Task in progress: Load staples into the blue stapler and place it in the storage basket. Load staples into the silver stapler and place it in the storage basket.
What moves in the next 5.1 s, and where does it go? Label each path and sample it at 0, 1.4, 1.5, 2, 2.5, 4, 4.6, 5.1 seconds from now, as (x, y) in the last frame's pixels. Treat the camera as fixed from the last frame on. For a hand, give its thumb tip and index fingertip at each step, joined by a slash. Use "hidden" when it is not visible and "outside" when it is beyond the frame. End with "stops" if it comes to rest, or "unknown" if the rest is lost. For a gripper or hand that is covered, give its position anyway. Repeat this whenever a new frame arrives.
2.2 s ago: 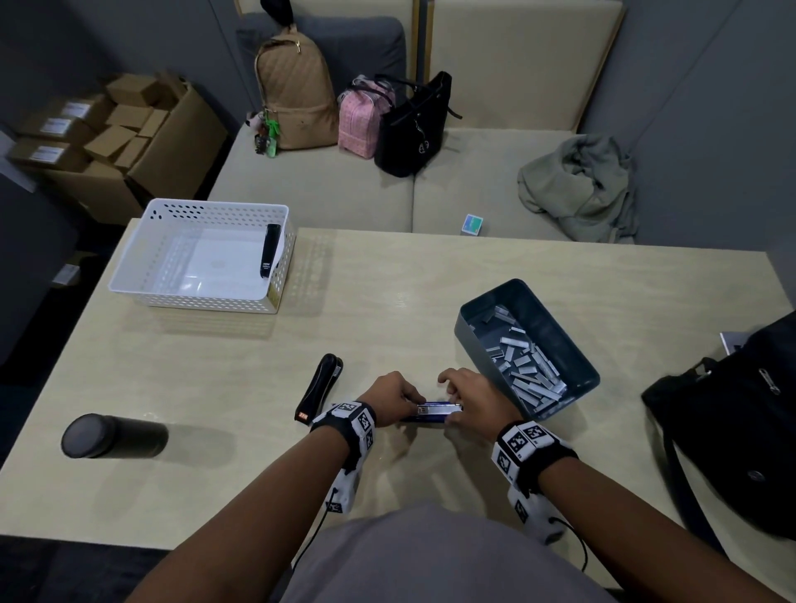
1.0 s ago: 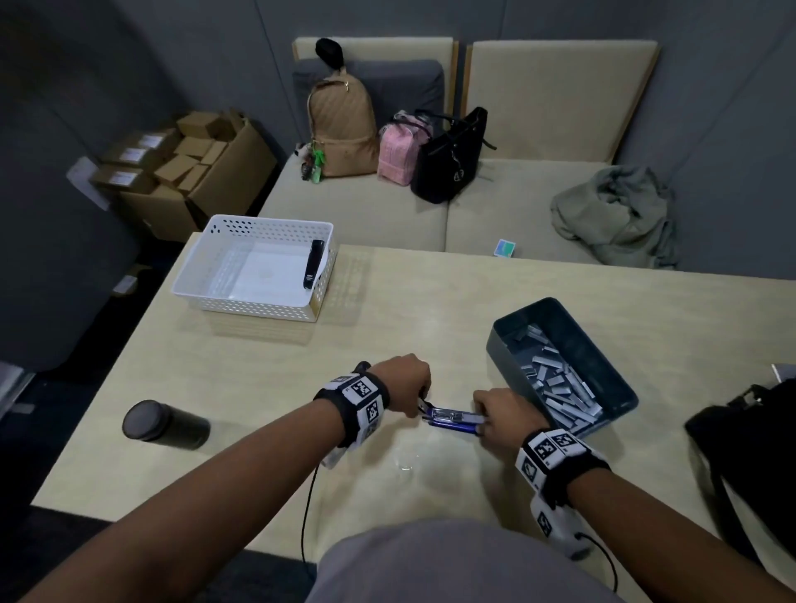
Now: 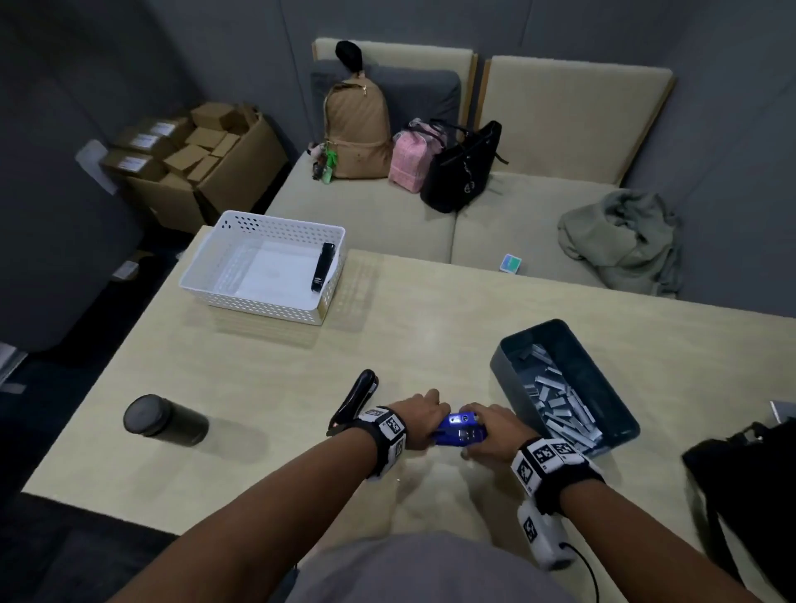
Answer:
blue stapler: (458, 430) (312, 292) (302, 268) (294, 253) (307, 247) (312, 267) stops
black and silver stapler: (354, 400) (354, 400) (354, 400) (354, 400) (354, 400) (430, 434) (466, 443) (422, 435)
left hand: (433, 436)/(438, 414) (304, 293)/(319, 280) (294, 279)/(303, 263) (301, 259)/(292, 264) (314, 258)/(299, 247) (392, 429)/(403, 414) (467, 437)/(453, 434) (479, 444)/(452, 430)
right hand: (468, 455)/(461, 422) (356, 315)/(357, 275) (356, 310)/(357, 272) (360, 340)/(355, 325) (381, 361)/(377, 347) (478, 433)/(476, 433) (490, 443)/(482, 438) (484, 459)/(484, 452)

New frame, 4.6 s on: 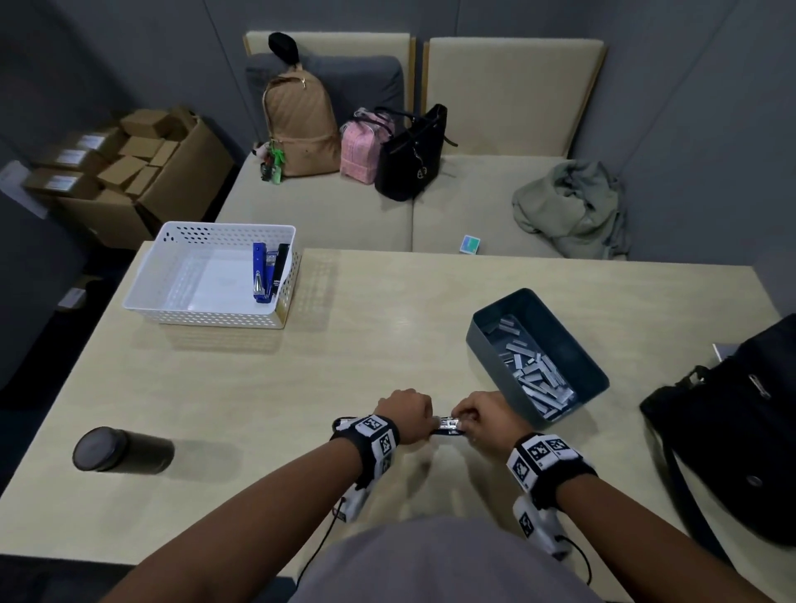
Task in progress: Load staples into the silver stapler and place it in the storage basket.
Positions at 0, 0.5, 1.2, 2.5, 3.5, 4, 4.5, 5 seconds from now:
black and silver stapler: (438, 425) (394, 424) (413, 431) (387, 429) (382, 432) (377, 435) (384, 420) (393, 400)
left hand: (438, 420)/(425, 419) (451, 425)/(424, 415) (400, 428)/(408, 420) (446, 430)/(419, 416) (414, 423)/(383, 416) (396, 429)/(383, 426) (401, 414)/(393, 411) (409, 395)/(403, 393)
right hand: (460, 423)/(453, 418) (457, 438)/(456, 431) (454, 434)/(449, 431) (458, 441)/(450, 433) (433, 425)/(444, 422) (432, 425)/(439, 424) (491, 332)/(481, 330) (547, 379)/(555, 381)

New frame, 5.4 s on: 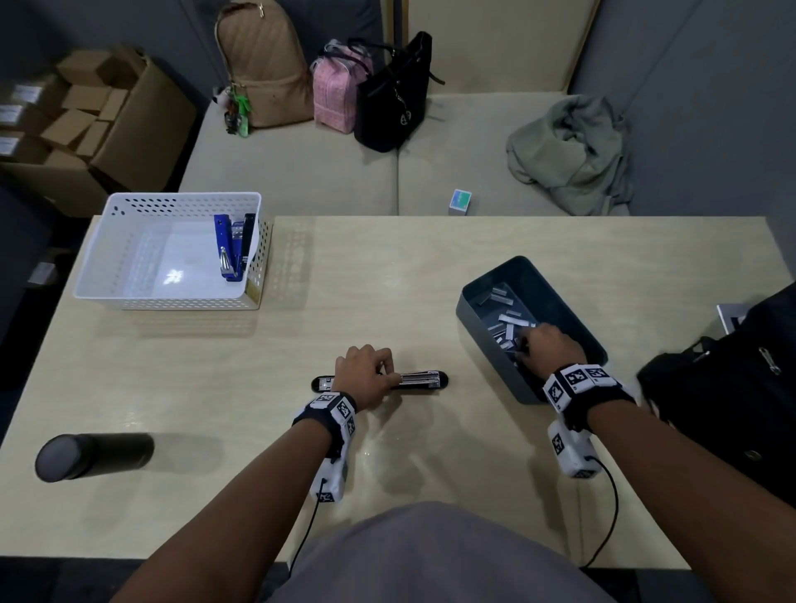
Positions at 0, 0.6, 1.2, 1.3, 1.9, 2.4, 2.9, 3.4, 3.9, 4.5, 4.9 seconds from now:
strip of staples: hidden hidden hidden hidden hidden (497, 278) (408, 364) (408, 377) stops
right hand: (518, 352)/(523, 349) (522, 321)/(526, 320) (523, 355)/(522, 353) (525, 353)/(522, 354) (535, 370)/(541, 362) (505, 283)/(500, 265) (418, 362)/(408, 359) (419, 384)/(417, 377) stops

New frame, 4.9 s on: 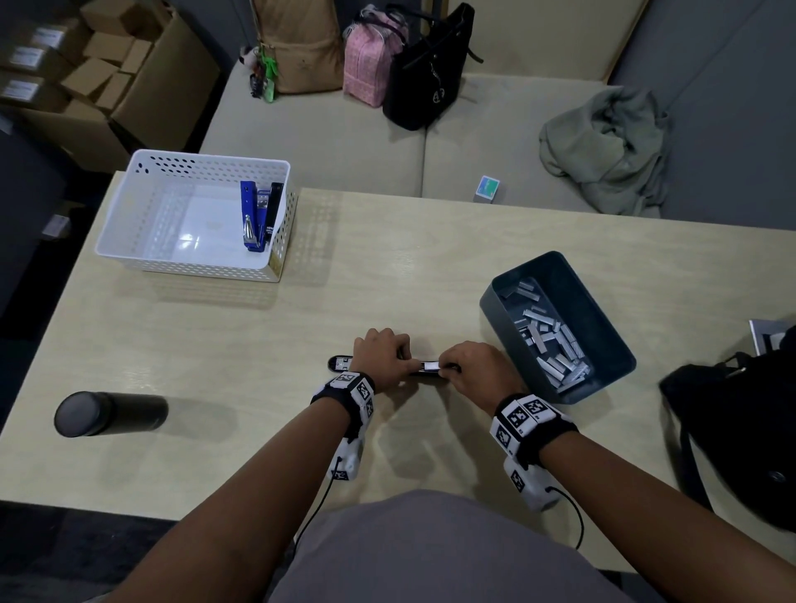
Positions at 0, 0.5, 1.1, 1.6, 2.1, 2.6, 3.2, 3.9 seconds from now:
black and silver stapler: (396, 368) (397, 367) (396, 367) (405, 360) (445, 361) (439, 368) (300, 269) (219, 190)
left hand: (419, 363)/(404, 363) (418, 362)/(405, 363) (419, 364)/(405, 363) (380, 367)/(376, 343) (435, 370)/(439, 345) (422, 371)/(425, 358) (306, 246)/(308, 251) (231, 191)/(225, 203)
right hand: (442, 370)/(440, 369) (441, 364)/(442, 366) (446, 373)/(446, 376) (452, 371)/(444, 349) (467, 374)/(450, 344) (466, 398)/(461, 357) (344, 301)/(347, 247) (279, 257)/(275, 228)

